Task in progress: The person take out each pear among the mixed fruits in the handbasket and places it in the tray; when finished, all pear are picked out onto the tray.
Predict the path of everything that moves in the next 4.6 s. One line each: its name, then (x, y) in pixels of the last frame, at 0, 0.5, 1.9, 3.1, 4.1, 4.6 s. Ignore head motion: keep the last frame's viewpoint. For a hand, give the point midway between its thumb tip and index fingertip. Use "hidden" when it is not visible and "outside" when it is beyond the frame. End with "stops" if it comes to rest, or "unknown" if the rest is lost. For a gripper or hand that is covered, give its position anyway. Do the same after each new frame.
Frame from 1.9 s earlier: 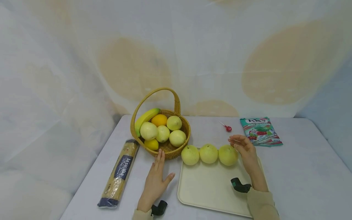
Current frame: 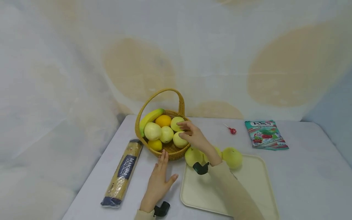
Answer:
pale yellow pear: (152, 131) (152, 131) (152, 131) (155, 132) (174, 127) (181, 128)
right hand: (179, 129) (169, 124) (153, 125) (152, 131) (171, 125) (178, 125)

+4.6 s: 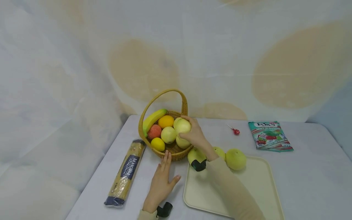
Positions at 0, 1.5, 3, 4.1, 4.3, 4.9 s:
pale yellow pear: (184, 128) (220, 128) (253, 144) (257, 155) (257, 158) (257, 164)
right hand: (181, 125) (217, 124) (253, 136) (256, 147) (256, 149) (259, 149)

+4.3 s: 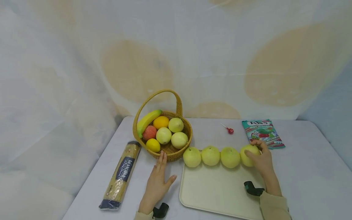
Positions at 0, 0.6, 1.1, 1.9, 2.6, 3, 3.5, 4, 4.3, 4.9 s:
right hand: (249, 147) (252, 147) (257, 142) (240, 136) (216, 132) (207, 133) (196, 129) (191, 127) (189, 126) (184, 122)

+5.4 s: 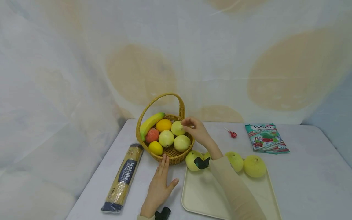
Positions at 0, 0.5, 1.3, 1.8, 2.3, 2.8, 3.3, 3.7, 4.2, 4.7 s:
right hand: (183, 125) (181, 129) (178, 134) (175, 139) (174, 144) (173, 141) (174, 138) (176, 136) (179, 134) (182, 134)

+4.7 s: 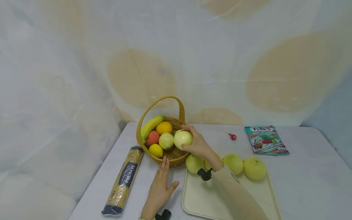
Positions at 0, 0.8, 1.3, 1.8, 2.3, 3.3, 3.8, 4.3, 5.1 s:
pale yellow pear: (184, 140) (187, 142) (190, 143) (191, 145) (193, 148) (198, 157) (201, 164) (204, 168) (203, 176)
right hand: (182, 136) (187, 137) (189, 138) (191, 140) (192, 144) (196, 152) (199, 160) (202, 165) (200, 174)

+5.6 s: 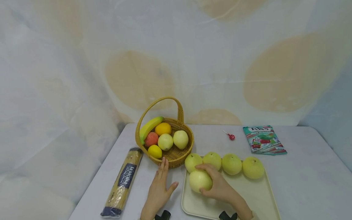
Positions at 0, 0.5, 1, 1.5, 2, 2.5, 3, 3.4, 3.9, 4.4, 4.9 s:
pale yellow pear: (200, 181) (190, 185) (192, 183) stops
right hand: (198, 179) (198, 178) (196, 181) (197, 169) (192, 153) (185, 141) (182, 137) (176, 135) (172, 135) (170, 134) (169, 133)

